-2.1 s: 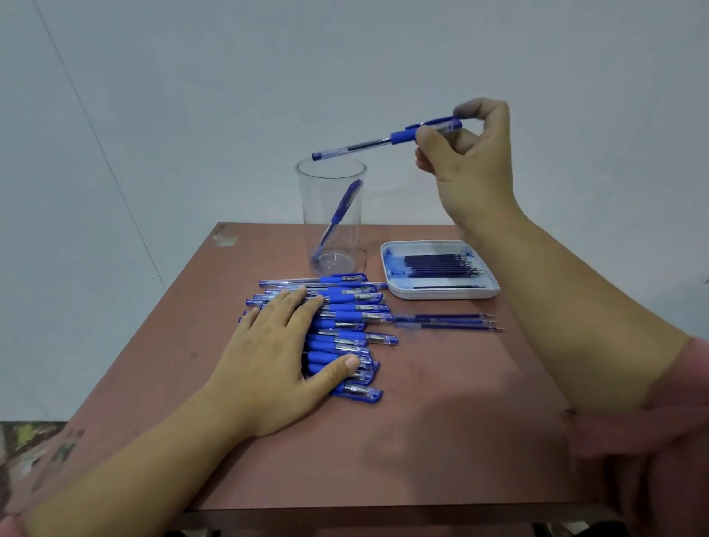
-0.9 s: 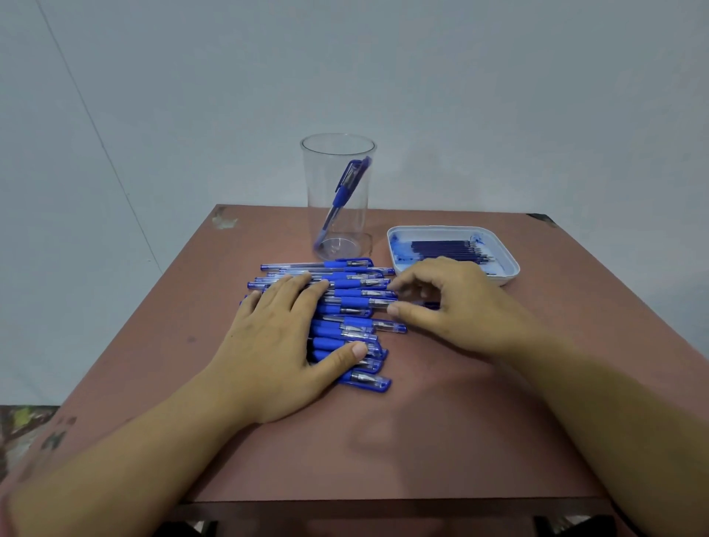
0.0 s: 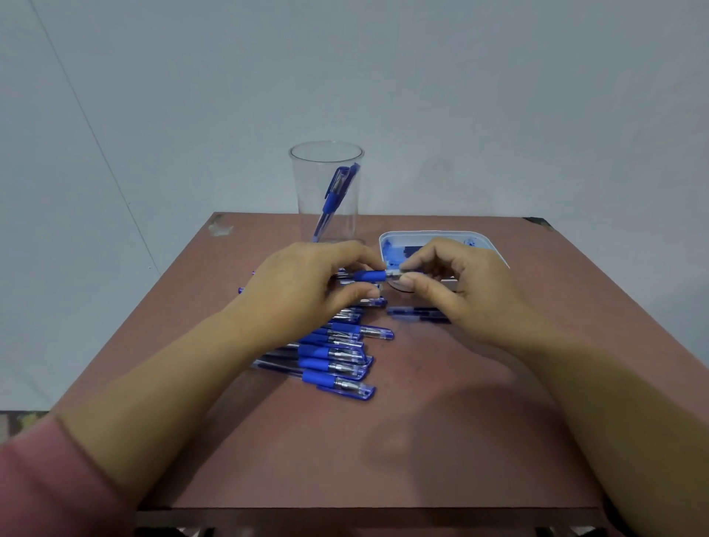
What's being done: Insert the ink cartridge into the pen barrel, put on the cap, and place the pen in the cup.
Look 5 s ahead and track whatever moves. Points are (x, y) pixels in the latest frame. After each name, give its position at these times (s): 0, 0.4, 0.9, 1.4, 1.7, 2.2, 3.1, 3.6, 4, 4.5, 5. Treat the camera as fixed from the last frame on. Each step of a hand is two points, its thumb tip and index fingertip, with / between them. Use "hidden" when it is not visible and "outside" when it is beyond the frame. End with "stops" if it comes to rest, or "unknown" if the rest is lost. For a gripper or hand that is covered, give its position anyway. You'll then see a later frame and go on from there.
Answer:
blue gel pen: (341, 276) (341, 282) (325, 283) (326, 286) (329, 290) (336, 292) (336, 293) (336, 292) (328, 285) (328, 290) (332, 293)
clear pen cap with blue clip: (403, 273) (399, 283) (420, 275) (415, 349) stops
small metal pen tip: hidden hidden (376, 279) (378, 285) (383, 289) (390, 292) (386, 292) (387, 290) (402, 284) (411, 334) (409, 335)
left hand: (380, 289)/(381, 268) (370, 284)/(383, 267) (355, 277)/(380, 262) (353, 293)/(362, 272) (357, 297)/(371, 271) (367, 297)/(374, 274) (362, 298)/(374, 276) (361, 297)/(371, 274) (357, 293)/(367, 270) (357, 298)/(366, 276) (363, 301)/(371, 280)
right hand: (399, 278)/(401, 276) (394, 285)/(398, 285) (424, 273)/(424, 273) (416, 359)/(421, 343) (400, 311)/(415, 295) (381, 302)/(383, 285) (379, 299)/(378, 289) (377, 296)/(378, 285) (395, 290)/(396, 282) (412, 332)/(392, 332) (384, 300)/(388, 297)

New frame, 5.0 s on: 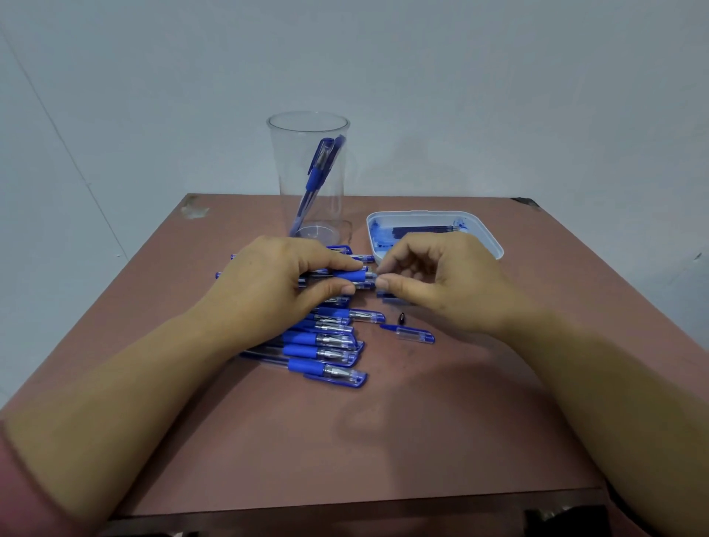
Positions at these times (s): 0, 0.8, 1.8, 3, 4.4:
blue gel pen: (319, 276) (319, 276) (311, 266) (311, 263) (311, 271)
blue ink cartridge: (377, 276) (419, 277) (433, 292) (433, 290) hidden
blue ink cartridge: hidden hidden hidden (431, 227) (409, 273)
left hand: (353, 284)/(361, 261) (353, 285)/(362, 261) (344, 275)/(353, 250) (343, 273)/(352, 249) (346, 280)/(354, 257)
right hand: (375, 282)/(380, 279) (390, 287)/(384, 267) (423, 292)/(417, 287) (416, 233)/(412, 225) (392, 291)/(386, 255)

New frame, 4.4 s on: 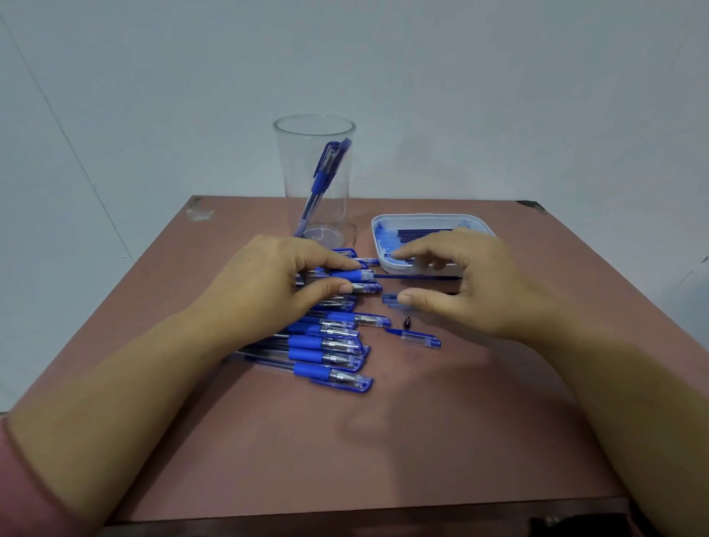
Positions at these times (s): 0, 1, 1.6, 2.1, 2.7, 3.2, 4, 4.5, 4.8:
clear pen cap with blue clip: (415, 338) (415, 338) (415, 338) (415, 338) (415, 338) (415, 338) (415, 338) (421, 269) (397, 277)
small metal pen tip: (407, 323) (407, 322) (401, 275) (382, 278) (382, 277) (384, 276) (376, 265) (377, 269) hidden
blue ink cartridge: (415, 277) (372, 274) (376, 275) hidden hidden hidden hidden hidden hidden
right hand: (398, 295)/(392, 259) (402, 317)/(391, 304) (400, 282)/(395, 274) (380, 282)/(374, 279) (380, 281)/(379, 273) (378, 288)/(375, 265) (401, 324)/(410, 285) (420, 279)/(424, 271) (393, 289)/(396, 275)

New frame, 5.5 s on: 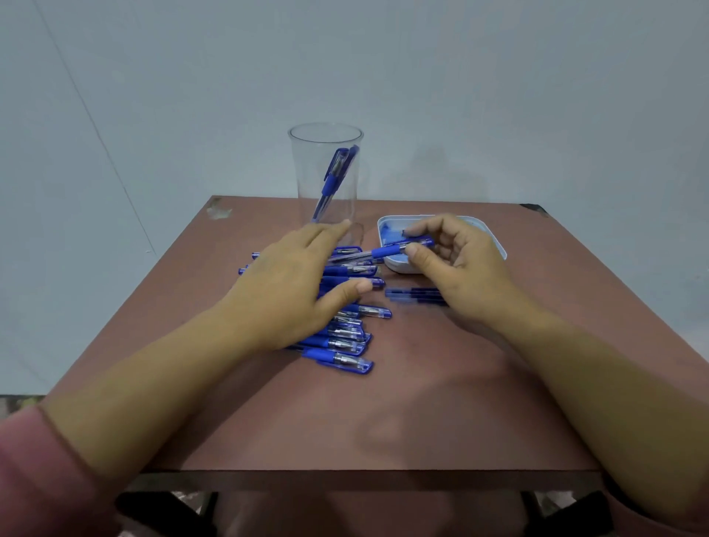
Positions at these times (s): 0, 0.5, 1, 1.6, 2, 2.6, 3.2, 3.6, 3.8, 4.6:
blue gel pen: (374, 254) (377, 144) (327, 186) stops
clear pen cap with blue clip: (417, 244) (429, 121) (338, 156) (328, 158) stops
blue gel pen: hidden (309, 270) (309, 270) (309, 270) (328, 253) (333, 264) (334, 281) (322, 265) (323, 269) (326, 272)
clear pen cap with blue clip: hidden hidden hidden (366, 278) (385, 250) (388, 260) (393, 273) (409, 293) (401, 326) (399, 325)
left hand: (369, 281)/(349, 224) (339, 329)/(324, 267) (335, 326)/(323, 265) (336, 324)/(323, 266) (341, 291)/(336, 244) (368, 272)/(373, 259) (363, 278)/(391, 268) (348, 273)/(354, 258) (359, 278)/(363, 256) (355, 279)/(369, 259)
right hand: (405, 249)/(405, 236) (421, 126)/(447, 109) (350, 136)/(341, 131) (365, 287)/(357, 267) (388, 254)/(381, 248) (392, 261)/(388, 253) (410, 264)/(407, 263) (416, 292)/(419, 288) (406, 334)/(409, 323) (381, 273)/(378, 263)

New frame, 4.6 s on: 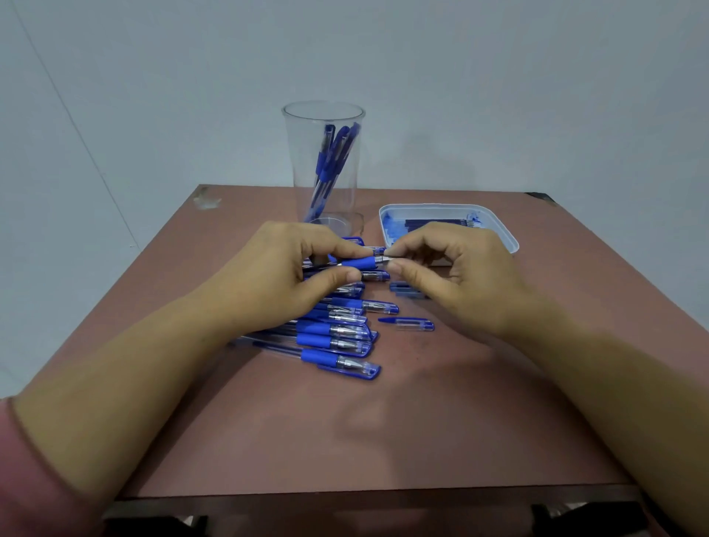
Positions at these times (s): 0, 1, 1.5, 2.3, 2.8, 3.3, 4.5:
blue gel pen: (330, 265) (325, 269) (325, 268) (314, 254) (321, 265) (322, 265) (316, 254)
small metal pen tip: (385, 261) (385, 267) (388, 263) (416, 293) (406, 310) stops
blue ink cartridge: hidden hidden hidden (374, 253) (382, 264) (398, 264) (444, 285)
left hand: (360, 272)/(375, 250) (359, 273)/(374, 251) (360, 271)/(378, 256) (344, 258)/(356, 237) (349, 269)/(364, 250) (355, 274)/(368, 252) (341, 262)/(353, 242)
right hand: (388, 266)/(385, 254) (378, 274)/(377, 263) (382, 270)/(382, 254) (416, 292)/(402, 293) (404, 295)/(399, 275) (411, 267)/(404, 261) (435, 285)/(425, 278)

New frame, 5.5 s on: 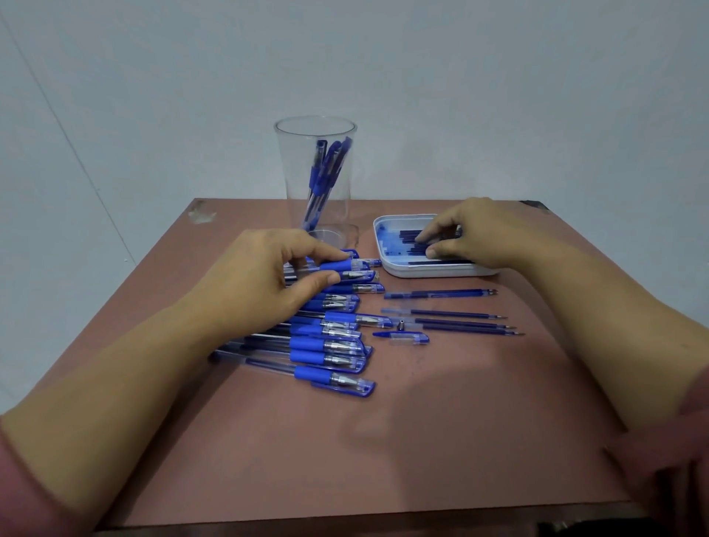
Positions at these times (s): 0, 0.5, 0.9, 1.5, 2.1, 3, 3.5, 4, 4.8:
blue gel pen: (308, 267) (309, 269) (307, 270) (305, 272) (309, 276) (310, 277) (311, 277) (317, 280) (318, 277)
small metal pen tip: (401, 326) (401, 326) (401, 326) (401, 326) (401, 326) (397, 325) (395, 271) (381, 276) (386, 275)
blue ink cartridge: (432, 242) (448, 258) (422, 275) (409, 281) (398, 270) (371, 275) (373, 273) hidden hidden
left hand: (336, 275)/(349, 256) (339, 274)/(353, 255) (342, 278)/(354, 258) (339, 277)/(350, 260) (344, 282)/(357, 263) (343, 283)/(355, 264) (343, 283)/(356, 263) (351, 286)/(366, 264) (352, 282)/(369, 261)
right hand: (427, 250)/(417, 239) (434, 268)/(425, 255) (418, 283)/(410, 267) (410, 286)/(397, 273) (416, 276)/(411, 268) (397, 329)/(388, 322) (403, 275)/(400, 266) (383, 279)/(377, 273) (378, 285)/(372, 253)

